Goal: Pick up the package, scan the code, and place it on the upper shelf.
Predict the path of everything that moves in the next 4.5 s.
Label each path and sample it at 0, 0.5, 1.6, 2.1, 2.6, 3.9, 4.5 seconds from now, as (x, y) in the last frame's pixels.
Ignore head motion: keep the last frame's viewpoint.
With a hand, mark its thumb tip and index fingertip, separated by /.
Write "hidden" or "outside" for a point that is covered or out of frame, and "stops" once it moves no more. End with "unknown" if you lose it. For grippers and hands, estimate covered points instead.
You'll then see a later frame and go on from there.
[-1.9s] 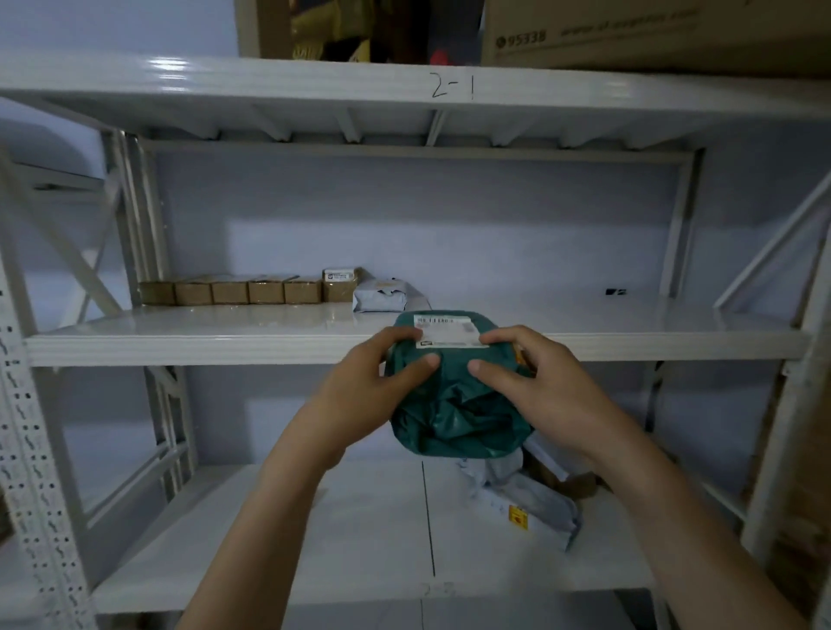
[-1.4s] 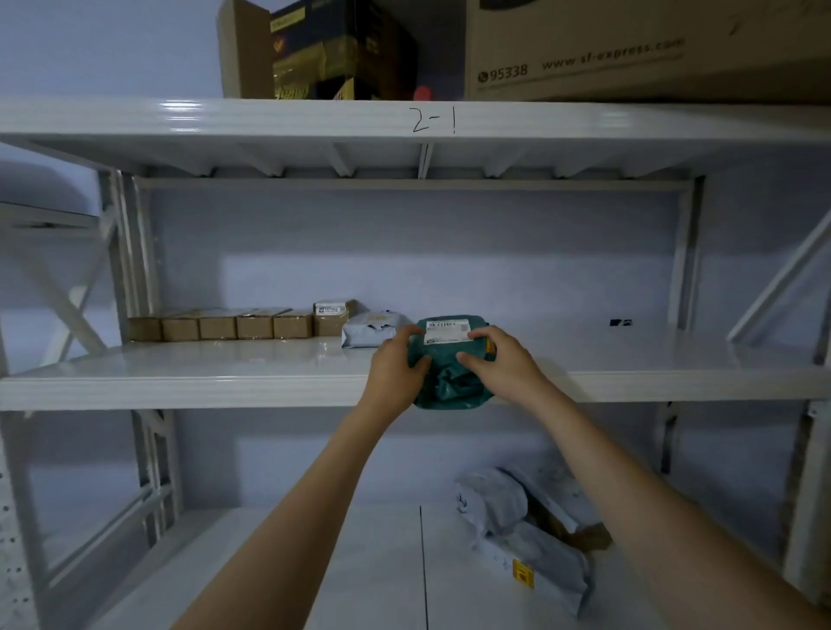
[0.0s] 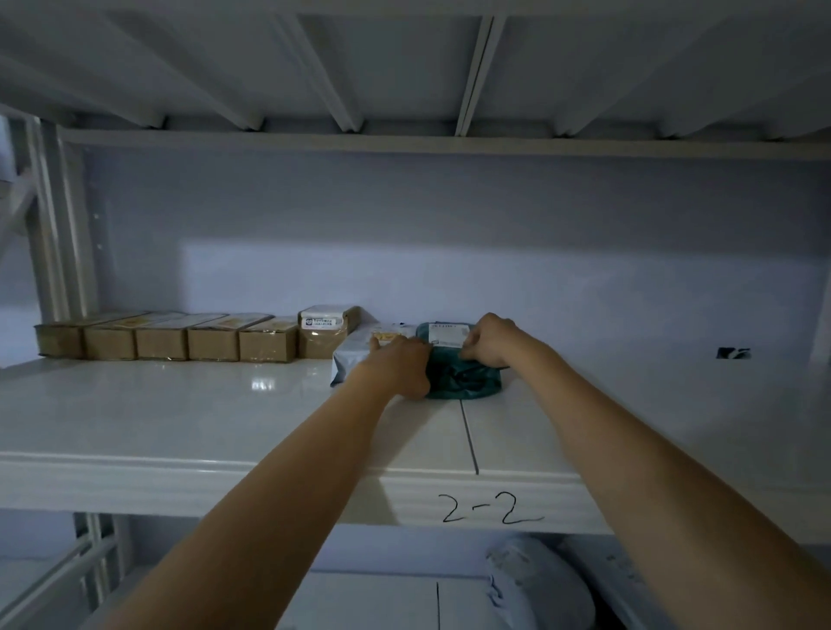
narrow gray mailer with yellow sticker: hidden hidden outside (806, 614) (809, 627) outside outside
left hand: (418, 384)/(428, 355) (431, 367)/(446, 326) outside (771, 616)/outside outside/(810, 629) outside outside
right hand: (461, 356)/(471, 344) (474, 350)/(478, 333) outside outside outside/(830, 624) outside outside

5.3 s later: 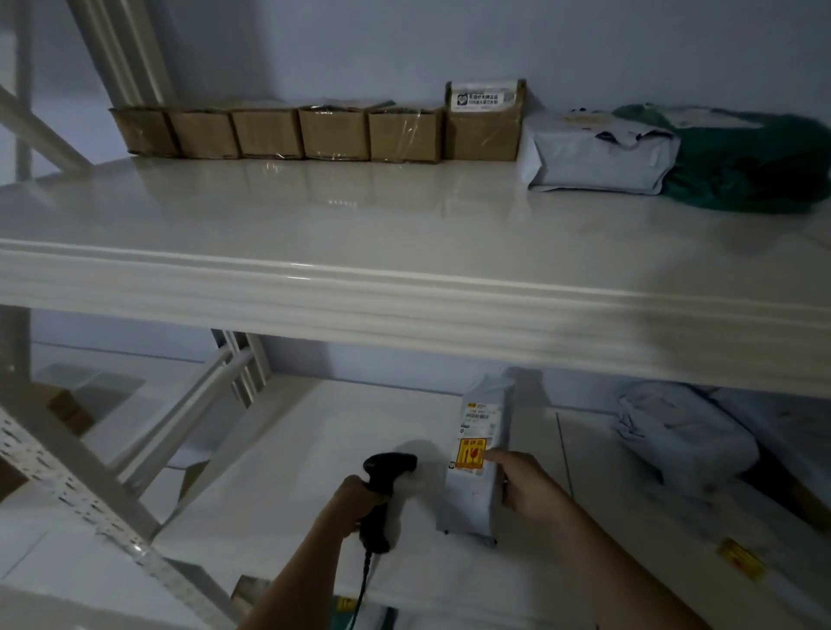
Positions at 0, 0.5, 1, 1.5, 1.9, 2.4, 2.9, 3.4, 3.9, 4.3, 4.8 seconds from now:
narrow gray mailer with yellow sticker: (475, 459) (503, 475) (523, 466) (526, 469) (532, 473) (549, 500) (596, 487) (743, 543) hidden hidden hidden
black handheld barcode scanner: (380, 494) (400, 459) (447, 438) (451, 437) (404, 486) (390, 484) (382, 477) stops
left hand: (389, 496)/(376, 499) (417, 460)/(414, 464) (467, 440)/(459, 451) (470, 443)/(465, 448) (411, 496)/(404, 500) (400, 493)/(382, 498) (589, 476)/(579, 458) (708, 519)/(701, 506) unknown
right hand: (482, 458)/(477, 459) (493, 489)/(500, 468) (514, 484)/(519, 455) (519, 484)/(524, 462) (537, 474)/(534, 470) (556, 500)/(550, 489) (614, 472)/(610, 455) (784, 623)/(772, 543) unknown

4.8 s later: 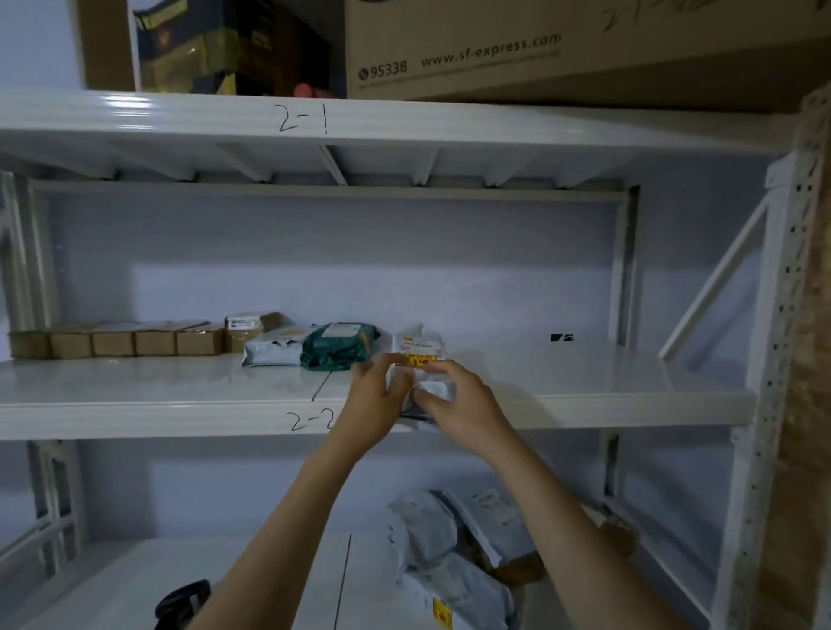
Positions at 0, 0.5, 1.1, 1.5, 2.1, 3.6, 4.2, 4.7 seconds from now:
narrow gray mailer with yellow sticker: (421, 373) (394, 361) (386, 344) (382, 342) (394, 348) stops
wide flat gray mailer: (493, 520) (493, 520) (493, 520) (493, 520) (493, 520) (498, 514) (501, 525) (492, 540)
left hand: (407, 368)/(413, 361) (383, 368)/(380, 362) (358, 340)/(364, 341) (357, 342)/(362, 345) (378, 333)/(384, 319) (466, 517)/(471, 513) (485, 510)/(484, 515) (474, 516)/(479, 514)
right hand: (413, 391)/(419, 368) (399, 378)/(407, 354) (393, 354)/(395, 351) (393, 351)/(396, 346) (403, 331)/(417, 315) (537, 501)/(532, 497) (526, 500)/(532, 502) (511, 502)/(510, 510)

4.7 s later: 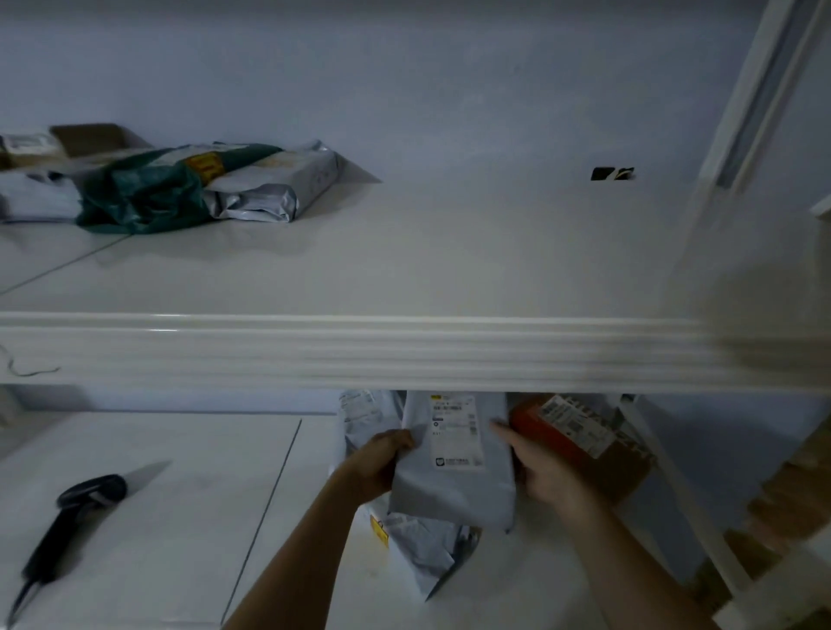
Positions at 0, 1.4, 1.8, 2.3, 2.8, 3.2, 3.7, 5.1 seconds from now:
wide flat gray mailer: (454, 459) (134, 474) (141, 451) (121, 478) (114, 474) (94, 474) (100, 469) (125, 464)
black handheld barcode scanner: (71, 522) (6, 529) (41, 521) (5, 506) outside (2, 470) (13, 467) (40, 460)
left hand: (421, 446)/(433, 438) (30, 523)/(24, 519) (64, 519)/(51, 525) (48, 508)/(37, 512) (46, 456)/(39, 467) (47, 460)/(41, 471) (49, 459)/(45, 468) (56, 454)/(49, 462)
right hand: (481, 425)/(480, 432) (142, 462)/(170, 436) (153, 434)/(181, 414) (142, 469)/(182, 444) (131, 468)/(167, 445) (117, 465)/(143, 443) (117, 460)/(145, 436) (142, 456)/(172, 432)

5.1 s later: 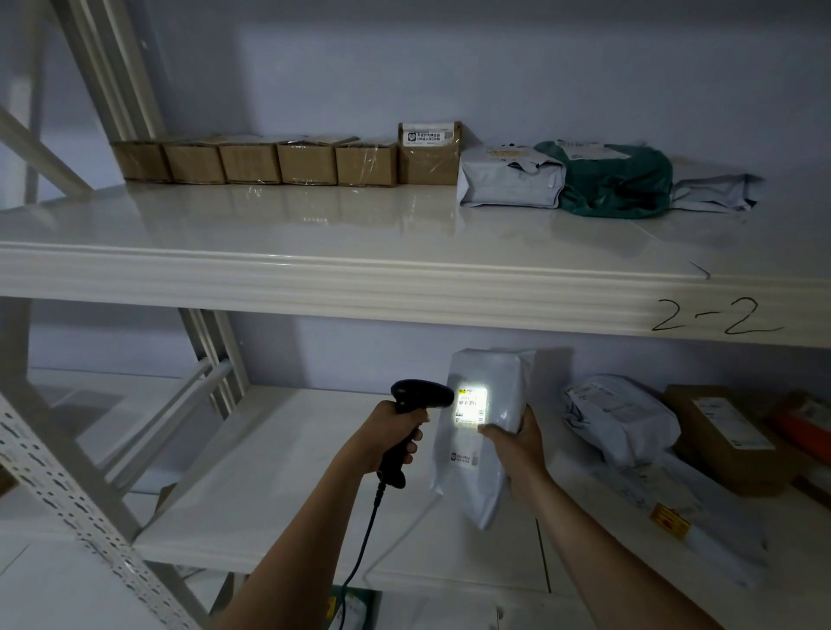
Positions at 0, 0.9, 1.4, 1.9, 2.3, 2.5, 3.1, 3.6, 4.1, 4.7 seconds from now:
wide flat gray mailer: (482, 433) (483, 444) (483, 473) (506, 469) (536, 477) (580, 502) outside hidden outside outside
black handheld barcode scanner: (408, 423) (368, 473) (361, 484) stops
left hand: (426, 419)/(422, 426) (379, 475)/(370, 482) (365, 492)/(360, 502) (452, 447)/(457, 456) (492, 459)/(474, 452) (514, 476)/(521, 471) outside unknown
right hand: (479, 428)/(499, 407) (487, 440)/(506, 421) (492, 463)/(502, 448) (529, 453)/(518, 444) (571, 464)/(588, 441) (622, 508)/(619, 470) unknown

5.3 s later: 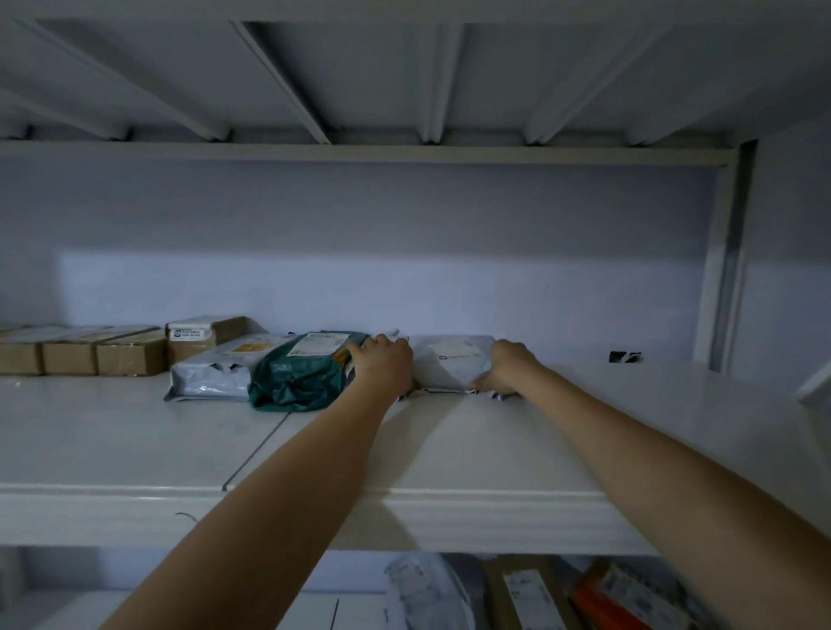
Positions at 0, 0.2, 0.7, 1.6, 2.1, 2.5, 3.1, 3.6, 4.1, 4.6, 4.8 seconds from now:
small bulky gray mailer: (428, 592) (428, 592) (428, 592) (428, 592) (428, 592) (414, 620) outside outside outside outside outside
left hand: (404, 375)/(394, 346) (418, 379)/(400, 352) (433, 400)/(440, 386) (333, 594)/(351, 591) (374, 609)/(377, 617) (394, 599)/(395, 616) outside/(324, 616) outside outside outside outside
right hand: (466, 388)/(490, 370) (468, 393)/(488, 378) (465, 413)/(486, 373) (463, 616)/(457, 597) (442, 593)/(458, 584) (428, 587)/(437, 609) (366, 608)/(348, 615) outside outside outside outside

